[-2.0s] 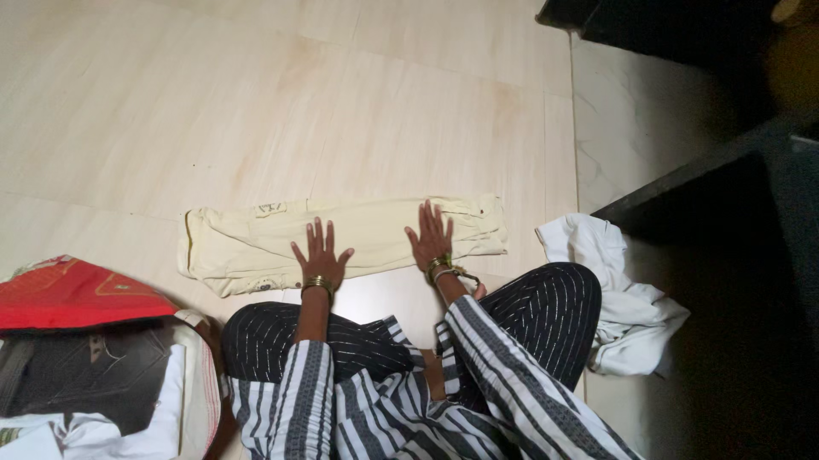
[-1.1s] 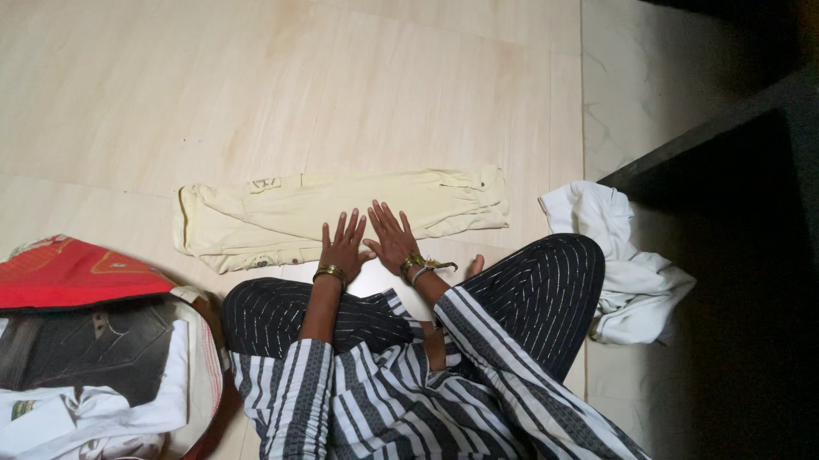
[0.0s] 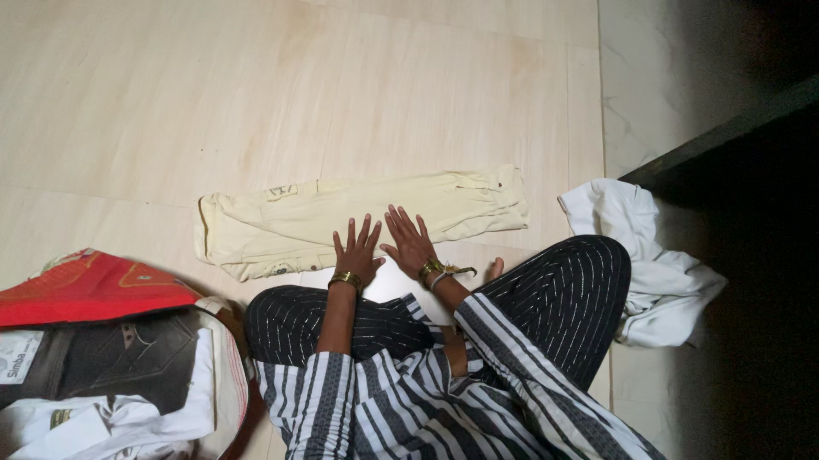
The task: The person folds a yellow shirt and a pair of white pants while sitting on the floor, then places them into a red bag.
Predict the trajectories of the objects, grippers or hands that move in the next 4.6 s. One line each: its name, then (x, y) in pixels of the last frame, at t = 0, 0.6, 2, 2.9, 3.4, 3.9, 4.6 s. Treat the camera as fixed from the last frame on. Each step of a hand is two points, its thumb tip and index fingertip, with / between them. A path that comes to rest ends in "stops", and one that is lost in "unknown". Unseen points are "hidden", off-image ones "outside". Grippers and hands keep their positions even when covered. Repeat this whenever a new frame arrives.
yellow shirt: (363, 220) (363, 220) (363, 220) (368, 220) (320, 226) (310, 226) (311, 231)
right hand: (381, 245)/(387, 212) (380, 244)/(386, 211) (402, 149)/(415, 116) (489, 196)/(527, 184) (398, 202)/(409, 169) (439, 203)/(440, 196) (351, 243)/(340, 239)

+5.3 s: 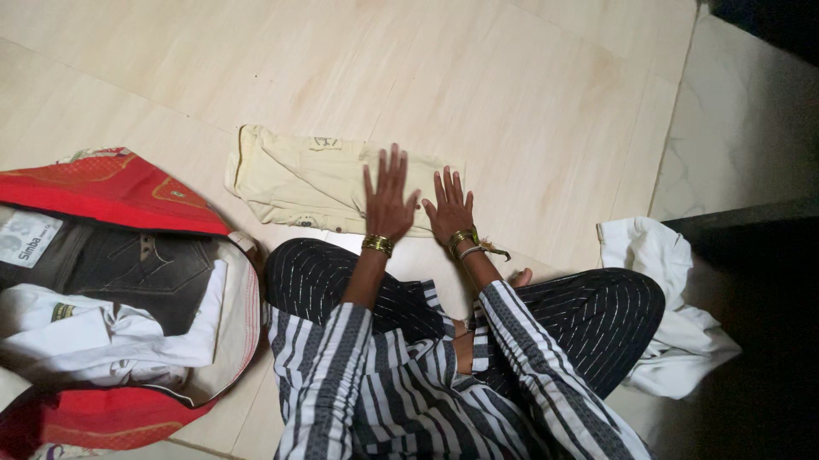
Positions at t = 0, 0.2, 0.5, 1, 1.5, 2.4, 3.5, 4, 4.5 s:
yellow shirt: (346, 183) (346, 183) (349, 184) (454, 206) (423, 202) (428, 201) (436, 206) (440, 202) (433, 197)
left hand: (416, 189)/(396, 152) (430, 202)/(399, 165) (430, 207)/(397, 167) (423, 196)/(426, 186) (372, 192)/(355, 195) (390, 207)/(381, 204) (407, 206)/(396, 188) (418, 189)/(406, 187) (399, 172)/(406, 174)
right hand: (424, 202)/(438, 173) (424, 201)/(442, 170) (438, 205)/(464, 195) (530, 185)/(536, 182) (376, 235)/(380, 199) (384, 241)/(383, 215) (468, 198)/(482, 186) (456, 209)/(457, 197) (445, 202)/(465, 179)

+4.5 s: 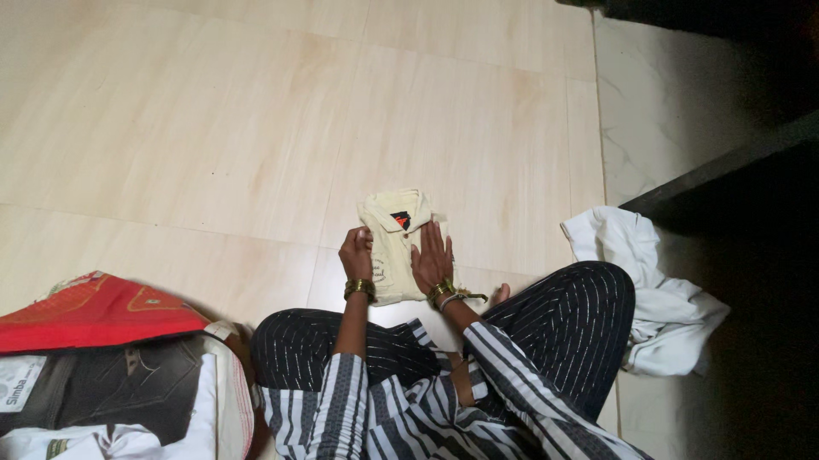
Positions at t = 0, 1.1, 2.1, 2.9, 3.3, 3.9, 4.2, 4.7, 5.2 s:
left hand: (362, 230)/(369, 230) (405, 248)/(383, 226) (408, 251)/(381, 230) (408, 252)/(383, 229) (408, 252)/(384, 229) (409, 254)/(386, 230) (406, 255)/(383, 232) (397, 229)/(374, 210) (402, 257)/(386, 233)
right hand: (413, 248)/(426, 222) (410, 254)/(420, 228) (413, 242)/(420, 225) (413, 236)/(418, 218) (418, 234)/(421, 210) (408, 214)/(424, 190) (410, 242)/(420, 223) stops

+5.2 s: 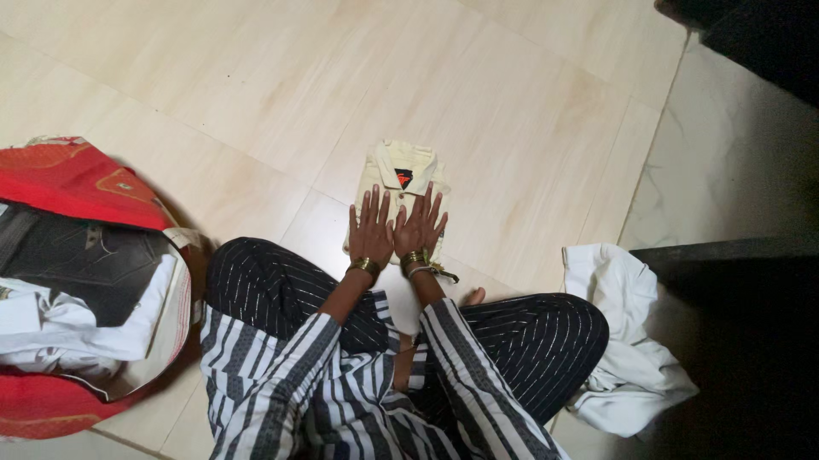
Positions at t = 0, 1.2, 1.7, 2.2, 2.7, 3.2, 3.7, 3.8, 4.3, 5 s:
left hand: (393, 222)/(386, 193) (391, 225)/(384, 195) (399, 233)/(392, 201) (401, 239)/(394, 205) (399, 239)/(391, 204) (393, 237)/(376, 204) (389, 241)/(375, 204) (384, 239)/(375, 202) (391, 232)/(359, 201) (389, 226)/(373, 193)
right hand: (403, 208)/(422, 191) (406, 203)/(424, 186) (438, 207)/(460, 190) (393, 182)/(419, 173) (391, 208)/(423, 188) (368, 190)/(380, 161) (371, 221)/(383, 193) (375, 231)/(388, 204) (415, 221)/(441, 205) (455, 211)/(457, 200)

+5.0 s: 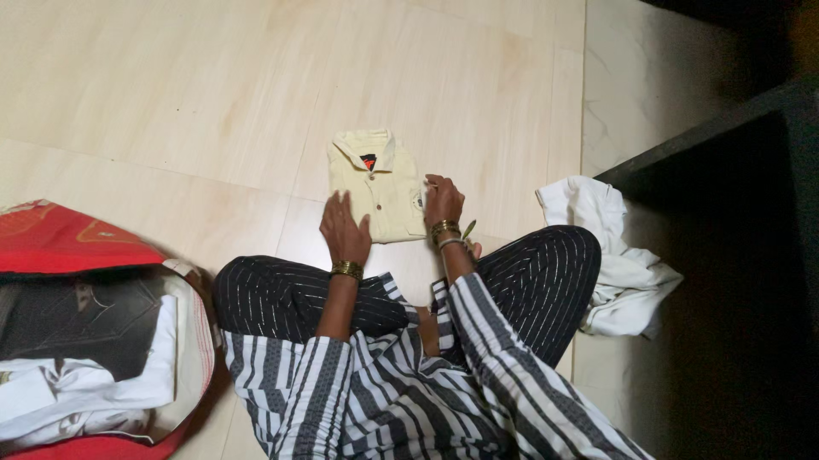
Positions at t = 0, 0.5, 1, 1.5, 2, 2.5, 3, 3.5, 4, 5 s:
yellow shirt: (375, 187) (375, 187) (375, 187) (375, 187) (375, 187) (375, 187) (370, 191) (370, 222) (268, 242) (79, 362)
left hand: (369, 218)/(347, 190) (401, 251)/(404, 212) (402, 251)/(405, 212) (402, 252)/(404, 213) (368, 220)/(345, 194) (361, 221)/(338, 195) (364, 221)/(327, 197) (359, 216)/(355, 213) (274, 250)/(248, 229) outside
right hand: (429, 189)/(428, 179) (408, 189)/(408, 187) (406, 191)/(410, 191) (417, 186)/(416, 189) (396, 191)/(398, 186) (386, 194)/(407, 172) (393, 205)/(419, 186) (385, 216)/(399, 212) (325, 219)/(315, 199) (258, 331)/(238, 310)

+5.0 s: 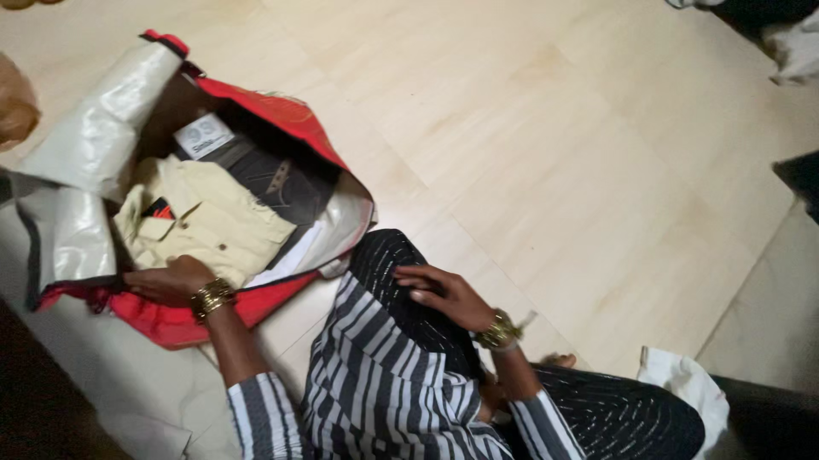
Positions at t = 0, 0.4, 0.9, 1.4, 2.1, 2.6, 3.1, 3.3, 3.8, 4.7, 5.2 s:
white pants: (691, 386) (691, 386) (734, 394) (817, 354) (562, 258) (550, 264) (577, 180) (527, 208) (516, 221) (522, 217) (523, 221)
left hand: (168, 259)/(108, 280) (257, 241)/(206, 219) (469, 238)/(468, 229) (480, 235)/(485, 231) (448, 198)/(435, 181) (464, 223)/(450, 199) (426, 119)/(425, 93) (390, 132)/(360, 108) (468, 219)/(463, 185) (468, 231)/(455, 186) (475, 236)/(454, 182)
right hand: (414, 293)/(403, 267) (719, 320)/(724, 308) (706, 406)/(714, 393) (809, 317)/outside (640, 276)/(656, 256) (616, 299)/(640, 287) (726, 272)/(732, 265) (618, 324)/(614, 308) (655, 283)/(673, 279) (711, 325)/(724, 351) (636, 269)/(696, 268)

